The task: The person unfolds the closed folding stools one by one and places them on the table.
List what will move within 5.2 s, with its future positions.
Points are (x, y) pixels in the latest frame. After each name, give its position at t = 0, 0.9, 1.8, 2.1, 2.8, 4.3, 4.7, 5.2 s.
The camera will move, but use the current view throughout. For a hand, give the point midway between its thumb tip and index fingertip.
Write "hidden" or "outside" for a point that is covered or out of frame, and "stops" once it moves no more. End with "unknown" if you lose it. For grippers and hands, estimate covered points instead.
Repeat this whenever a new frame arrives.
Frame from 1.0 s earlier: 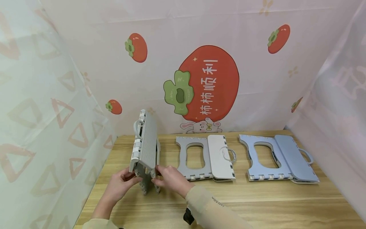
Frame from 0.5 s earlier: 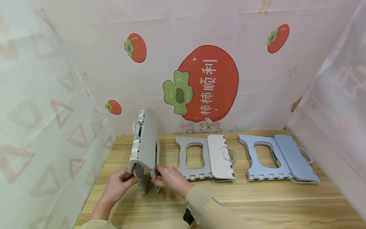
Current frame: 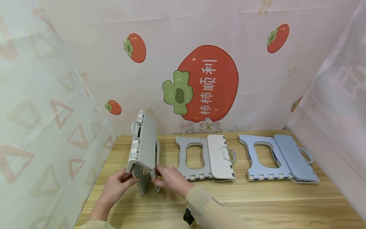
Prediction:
left hand: (135, 174) (133, 174) (131, 176) (130, 175) (128, 175) (124, 175) stops

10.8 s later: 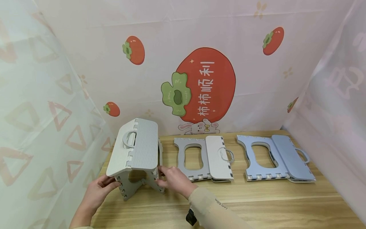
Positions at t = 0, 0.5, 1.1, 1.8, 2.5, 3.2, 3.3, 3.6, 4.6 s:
right hand: (153, 178) (153, 178) (153, 178) (153, 178) (158, 157) (151, 151) (149, 151) (145, 152) (142, 155)

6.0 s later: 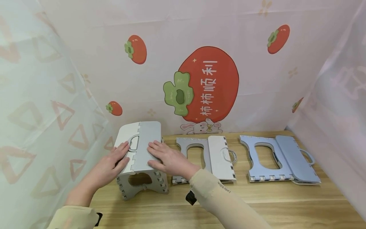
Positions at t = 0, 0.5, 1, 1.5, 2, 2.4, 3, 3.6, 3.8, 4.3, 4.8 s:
left hand: (126, 153) (132, 157) (145, 169) (144, 169) (138, 169) (135, 167) (132, 166) (130, 166) (129, 166) (129, 166) (126, 165)

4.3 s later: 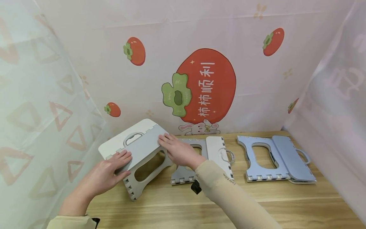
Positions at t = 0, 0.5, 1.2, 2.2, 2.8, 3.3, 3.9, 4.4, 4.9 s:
light blue and white folding stool: (137, 152) (137, 152) (137, 150) (135, 147) (133, 144) stops
left hand: (128, 167) (125, 165) (117, 160) (111, 151) (108, 148) (108, 146) (108, 146) (109, 145) (111, 146)
right hand: (159, 146) (160, 145) (159, 149) (155, 153) (154, 153) (153, 151) (154, 150) (154, 151) (156, 152)

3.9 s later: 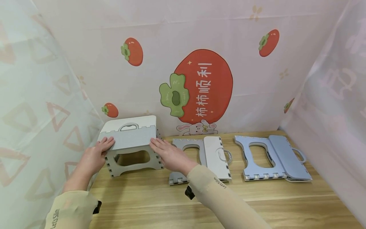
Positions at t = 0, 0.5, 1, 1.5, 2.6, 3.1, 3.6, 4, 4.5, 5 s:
left hand: (106, 146) (106, 146) (109, 146) (119, 147) (159, 151) (177, 160) (189, 169) (194, 175) (195, 178) (194, 178)
right hand: (152, 150) (152, 151) (154, 152) (166, 155) (204, 148) (216, 148) (223, 150) (225, 153) (227, 153) (228, 152)

